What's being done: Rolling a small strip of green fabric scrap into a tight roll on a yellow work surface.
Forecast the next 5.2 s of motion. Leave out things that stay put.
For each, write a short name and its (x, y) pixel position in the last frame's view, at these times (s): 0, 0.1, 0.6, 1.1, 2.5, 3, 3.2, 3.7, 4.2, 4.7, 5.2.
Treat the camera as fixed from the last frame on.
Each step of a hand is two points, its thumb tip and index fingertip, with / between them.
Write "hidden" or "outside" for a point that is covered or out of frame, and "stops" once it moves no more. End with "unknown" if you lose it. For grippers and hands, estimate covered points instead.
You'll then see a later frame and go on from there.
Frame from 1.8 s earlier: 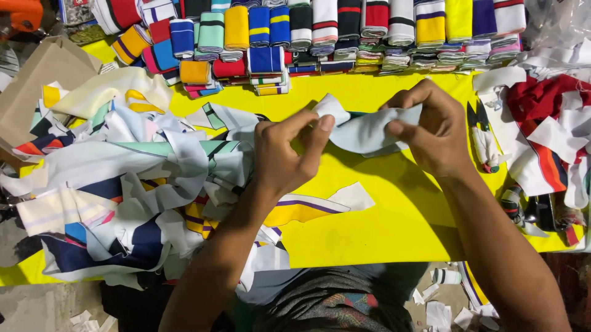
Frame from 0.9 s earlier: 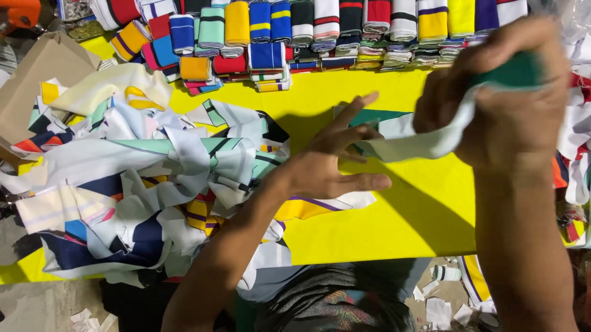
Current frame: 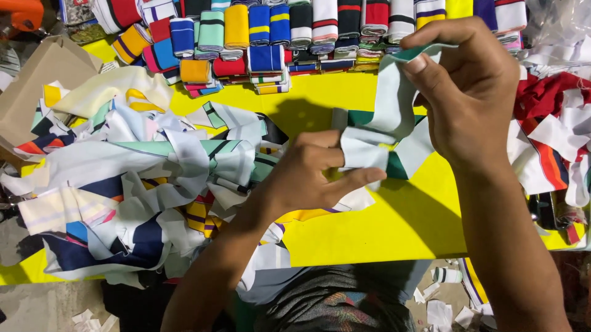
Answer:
green fabric strip with pale backing: (390, 124) (375, 134) (348, 145) (349, 138) (345, 135) (345, 136) (347, 136) (347, 137) (344, 132) (348, 132) (342, 127)
left hand: (378, 179)/(354, 177) (374, 181)/(349, 158) (336, 120)/(336, 118) (323, 126)/(340, 122) (338, 127)/(338, 114) (332, 127)/(340, 115) (330, 127)/(338, 115) (335, 130)/(340, 124) (335, 127)/(333, 101) (335, 129)/(339, 114) (349, 134)/(340, 85)
right hand: (407, 57)/(412, 41) (392, 74)/(395, 64) (358, 120)/(354, 106) (372, 117)/(358, 108) (357, 128)/(350, 114) (364, 125)/(355, 113) (366, 123)/(358, 113) (367, 126)/(355, 122) (354, 133)/(348, 117) (360, 119)/(352, 112) (354, 122)/(345, 116)

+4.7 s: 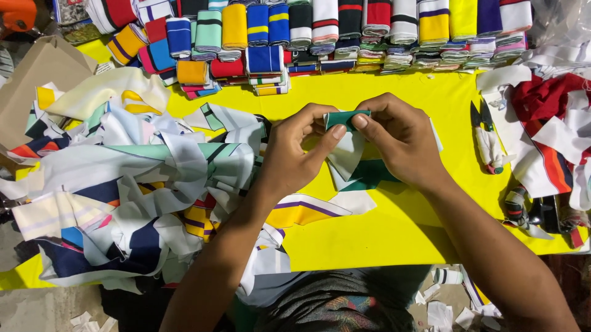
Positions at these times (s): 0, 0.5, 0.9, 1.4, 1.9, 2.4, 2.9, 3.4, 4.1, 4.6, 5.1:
left hand: (336, 132)/(341, 116) (350, 137)/(342, 86) (353, 145)/(342, 87) (343, 133)/(338, 84) (328, 120)/(337, 112) (329, 123)/(333, 111) (318, 119)/(337, 109) (329, 124)/(329, 98) (330, 122)/(330, 110) (330, 123)/(331, 111) (333, 129)/(334, 112)
right hand: (362, 121)/(353, 114) (355, 124)/(347, 118) (358, 121)/(349, 113) (361, 118)/(354, 109) (364, 119)/(353, 106) (364, 118)/(355, 104) (369, 124)/(361, 112) (359, 123)/(350, 112) (360, 121)/(354, 111) (352, 129)/(348, 115) (353, 131)/(346, 117)

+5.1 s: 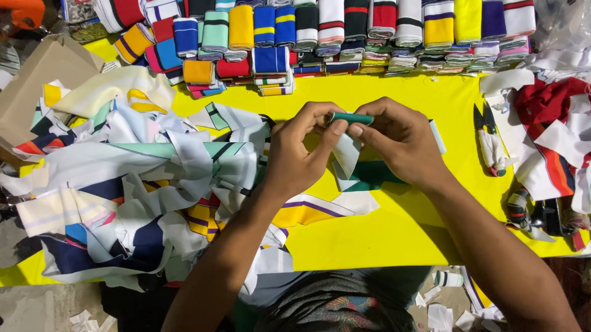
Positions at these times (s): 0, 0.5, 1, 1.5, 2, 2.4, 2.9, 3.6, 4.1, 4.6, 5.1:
right hand: (357, 132)/(351, 118) (363, 127)/(354, 116) (366, 130)/(356, 115) (376, 124)/(357, 116) (364, 131)/(355, 117) (364, 128)/(357, 115) (363, 128)/(355, 113) (368, 127)/(363, 113) (362, 129)/(354, 121) (357, 132)/(351, 117) (362, 133)/(362, 117)

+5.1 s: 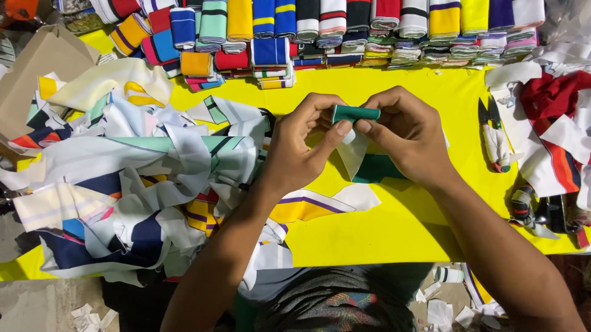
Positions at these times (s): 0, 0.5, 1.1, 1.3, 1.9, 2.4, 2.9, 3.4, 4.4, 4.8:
green fabric strip with pale backing: (355, 118) (355, 118) (357, 133) (359, 130) (353, 115) stops
left hand: (343, 127)/(343, 108) (342, 127)/(346, 109) (326, 120)/(347, 113) (343, 130)/(351, 115) (339, 119)/(343, 108) (341, 121)/(345, 109) (341, 120)/(343, 108) (333, 118)/(347, 106) (348, 126)/(348, 111) (348, 128)/(347, 111)
right hand: (365, 127)/(365, 111) (365, 126)/(363, 110) (374, 127)/(365, 116) (378, 118)/(362, 109) (362, 121)/(358, 108) stops

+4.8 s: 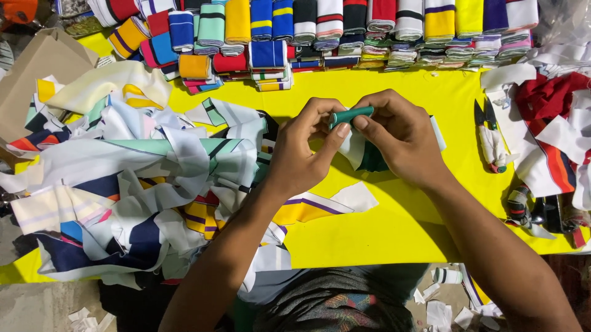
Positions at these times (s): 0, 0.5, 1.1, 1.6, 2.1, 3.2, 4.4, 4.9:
left hand: (344, 129)/(344, 113) (340, 125)/(344, 109) (342, 129)/(346, 113) (338, 127)/(340, 114) (340, 123)/(344, 114) (339, 124)/(343, 116) (327, 134)/(334, 118) (342, 127)/(339, 102)
right hand: (361, 121)/(354, 110) (361, 122)/(354, 105) (374, 118)/(355, 108) (360, 123)/(359, 110) (361, 121)/(356, 110) (359, 125)/(356, 112) (367, 124)/(363, 110) (372, 122)/(365, 111)

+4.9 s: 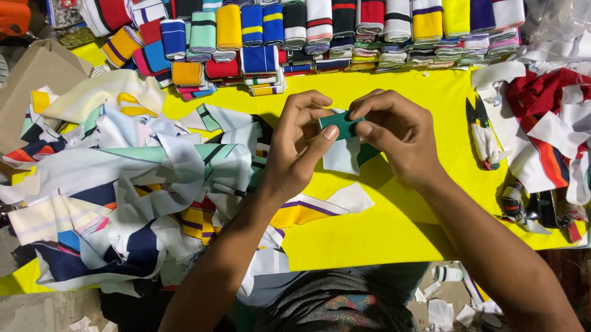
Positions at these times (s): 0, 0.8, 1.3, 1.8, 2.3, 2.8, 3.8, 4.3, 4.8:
green fabric strip with pale backing: (342, 127) (333, 118) (339, 118) (340, 122) (340, 119) (342, 120) (341, 128) (340, 120) (338, 120)
left hand: (331, 130)/(328, 105) (328, 124)/(331, 109) (329, 127)/(329, 112) (330, 135)/(331, 114) (330, 129)/(332, 114) (332, 127)/(335, 118) (310, 122)/(330, 116) (336, 133)/(333, 109) (331, 127)/(334, 119)
right hand: (362, 124)/(356, 113) (350, 118)/(333, 99) (354, 122)/(346, 110) (352, 128)/(349, 112) (348, 131)/(345, 115) (353, 124)/(346, 117) (365, 127)/(352, 112) (349, 124)/(344, 108) (350, 125)/(343, 115)

